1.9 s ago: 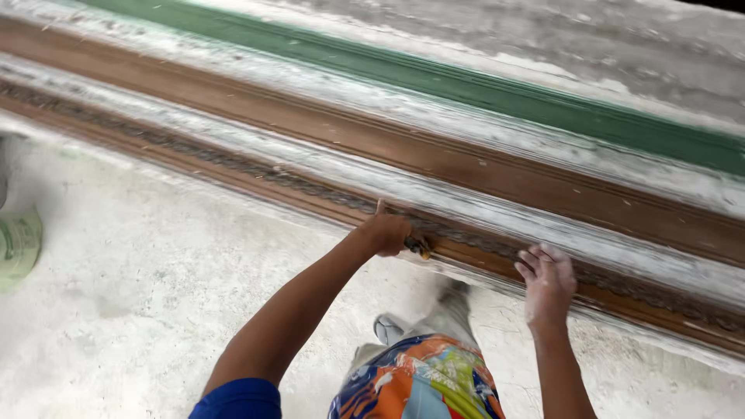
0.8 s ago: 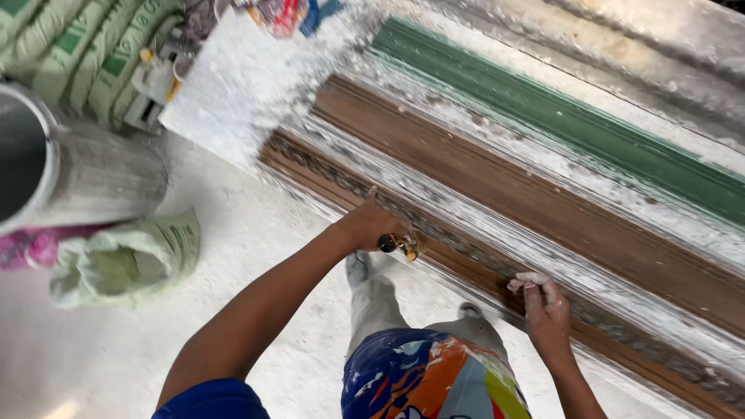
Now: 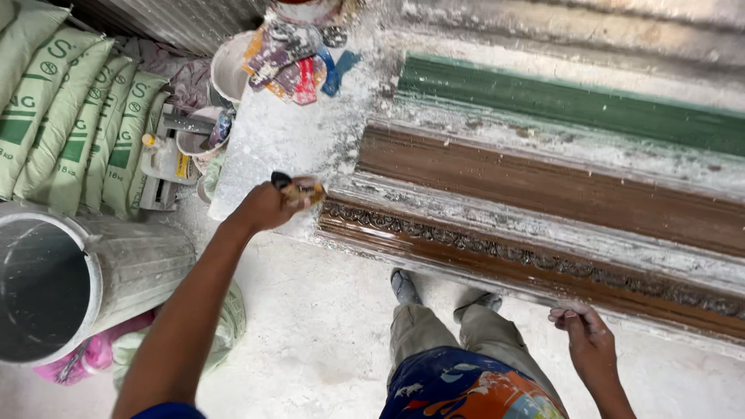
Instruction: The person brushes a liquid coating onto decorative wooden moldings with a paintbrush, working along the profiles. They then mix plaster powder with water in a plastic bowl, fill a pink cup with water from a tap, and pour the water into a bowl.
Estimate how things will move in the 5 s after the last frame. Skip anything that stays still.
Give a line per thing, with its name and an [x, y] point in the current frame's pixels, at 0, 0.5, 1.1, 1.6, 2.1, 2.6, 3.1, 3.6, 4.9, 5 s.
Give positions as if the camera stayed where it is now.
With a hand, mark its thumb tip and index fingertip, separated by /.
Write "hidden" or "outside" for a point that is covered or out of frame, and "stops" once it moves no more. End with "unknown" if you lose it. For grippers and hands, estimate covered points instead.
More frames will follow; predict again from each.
paintbrush with black-tipped wooden handle: [298, 190] [527, 235] outside outside outside outside outside outside [363, 217] [336, 204]
left hand: [308, 206]/[310, 189] [536, 251]/[517, 247] outside outside outside outside outside outside [367, 221]/[356, 203] [347, 206]/[333, 191]
right hand: [570, 312]/[559, 306] [640, 369]/[628, 359] outside outside outside outside outside outside [578, 270]/[563, 267] [567, 271]/[553, 267]

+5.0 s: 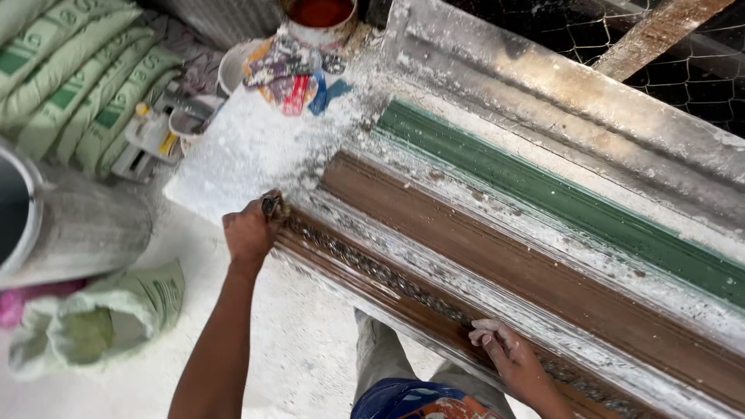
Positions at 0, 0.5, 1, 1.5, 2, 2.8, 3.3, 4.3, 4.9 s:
paintbrush with black-tipped wooden handle: [275, 207] [401, 246] [293, 185] [514, 322] [686, 377] outside outside outside outside
left hand: [286, 212]/[276, 192] [412, 249]/[435, 245] [286, 195]/[313, 191] [506, 310]/[521, 316] [675, 379]/[695, 376] outside outside outside outside
right hand: [485, 336]/[474, 330] [490, 331]/[483, 318] [505, 364]/[500, 352] outside/[533, 417] outside outside outside outside outside

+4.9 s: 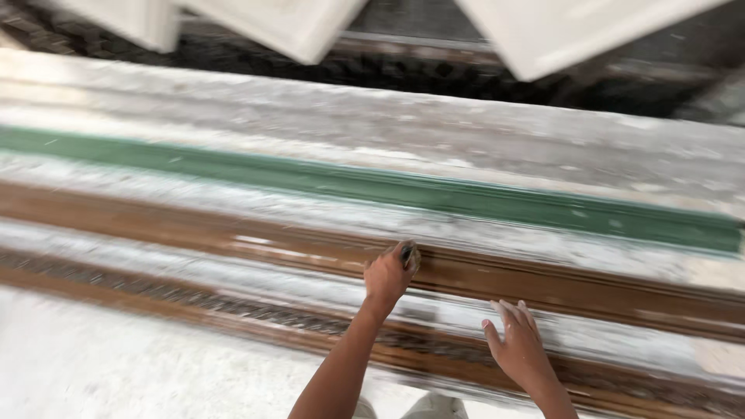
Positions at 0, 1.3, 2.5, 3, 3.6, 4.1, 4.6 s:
paintbrush with black-tipped wooden handle: [409, 256] outside [112, 188] [243, 203] [425, 239] [564, 265] [713, 297]
left hand: [413, 260]/[409, 242] [7, 201]/outside [110, 200]/[116, 200] [243, 217]/[249, 209] [428, 250]/[425, 242] [572, 276]/[568, 267] [719, 302]/[709, 291]
right hand: [486, 324]/[497, 303] [67, 245]/[78, 238] [134, 308]/[152, 296] [254, 390]/[272, 377] outside/[480, 408] [662, 377]/[671, 368] [628, 354]/[644, 362]

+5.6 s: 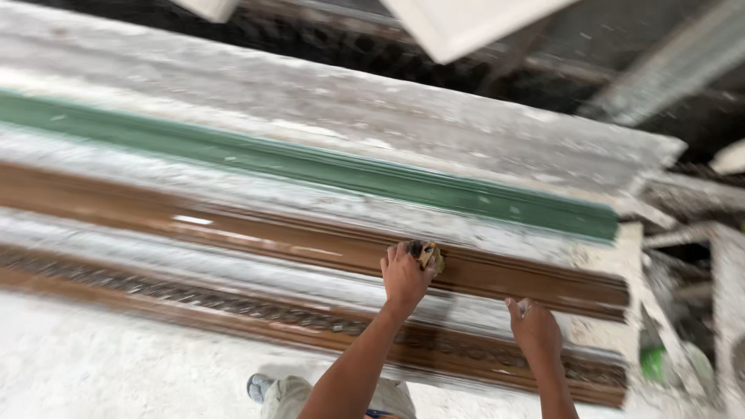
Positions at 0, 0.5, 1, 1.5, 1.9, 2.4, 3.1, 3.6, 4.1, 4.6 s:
paintbrush with black-tipped wooden handle: [426, 255] [183, 203] [0, 161] outside outside outside [27, 149] [179, 158] [329, 189] [483, 225]
left hand: [433, 260]/[423, 245] [193, 216]/[177, 203] [7, 174]/outside outside outside outside [6, 149]/[34, 146] [163, 167]/[177, 159] [317, 196]/[328, 186] [470, 230]/[485, 222]
right hand: [507, 299]/[519, 312] [277, 274]/[292, 281] [103, 225]/[124, 235] outside/[4, 185] [18, 161]/[62, 167] [15, 176]/[60, 181] outside [100, 239]/[125, 233] [282, 264]/[294, 259] [517, 286]/[524, 282]

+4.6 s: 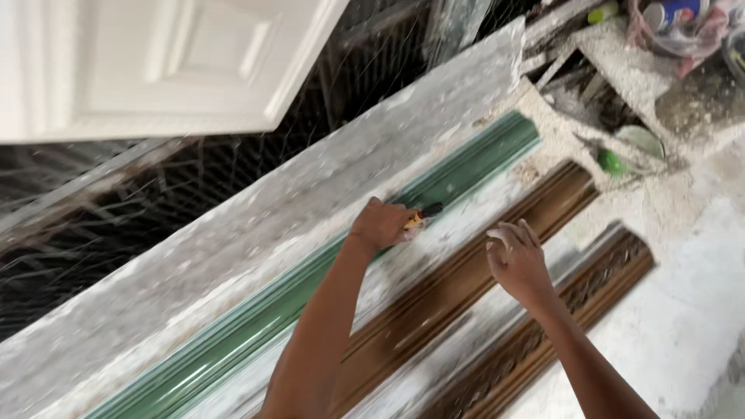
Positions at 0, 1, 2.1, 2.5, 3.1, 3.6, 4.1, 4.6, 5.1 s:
paintbrush with black-tipped wooden handle: [419, 218] [504, 106] [79, 391] outside outside outside outside outside [168, 320]
left hand: [413, 233]/[417, 213] [518, 113]/[504, 119] [78, 406]/[69, 391] outside outside outside outside outside [184, 334]/[178, 319]
right hand: [490, 245]/[491, 235] [479, 212]/[487, 201] outside/[202, 401] outside outside outside outside outside outside

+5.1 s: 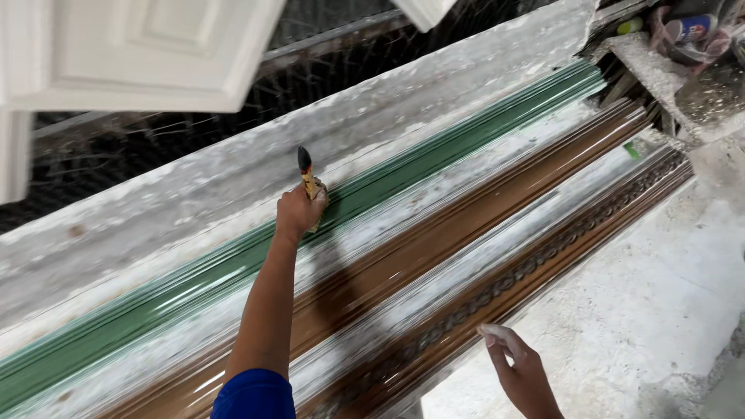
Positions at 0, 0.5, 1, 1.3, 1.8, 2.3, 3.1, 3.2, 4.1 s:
paintbrush with black-tipped wooden handle: [311, 183] [431, 133] [518, 94] [567, 68] [534, 102] [333, 192] [15, 343] outside outside
left hand: [324, 194]/[315, 186] [441, 142]/[430, 138] [527, 101]/[513, 92] [573, 78]/[561, 70] [540, 100]/[530, 92] [343, 193]/[328, 195] [53, 342]/[16, 340] outside outside
right hand: [491, 339]/[487, 329] [571, 228]/[559, 229] [612, 164]/[600, 167] [629, 160]/[617, 163] [597, 145]/[586, 147] [466, 213]/[456, 213] [234, 351]/[231, 348] [200, 369]/[200, 366] outside

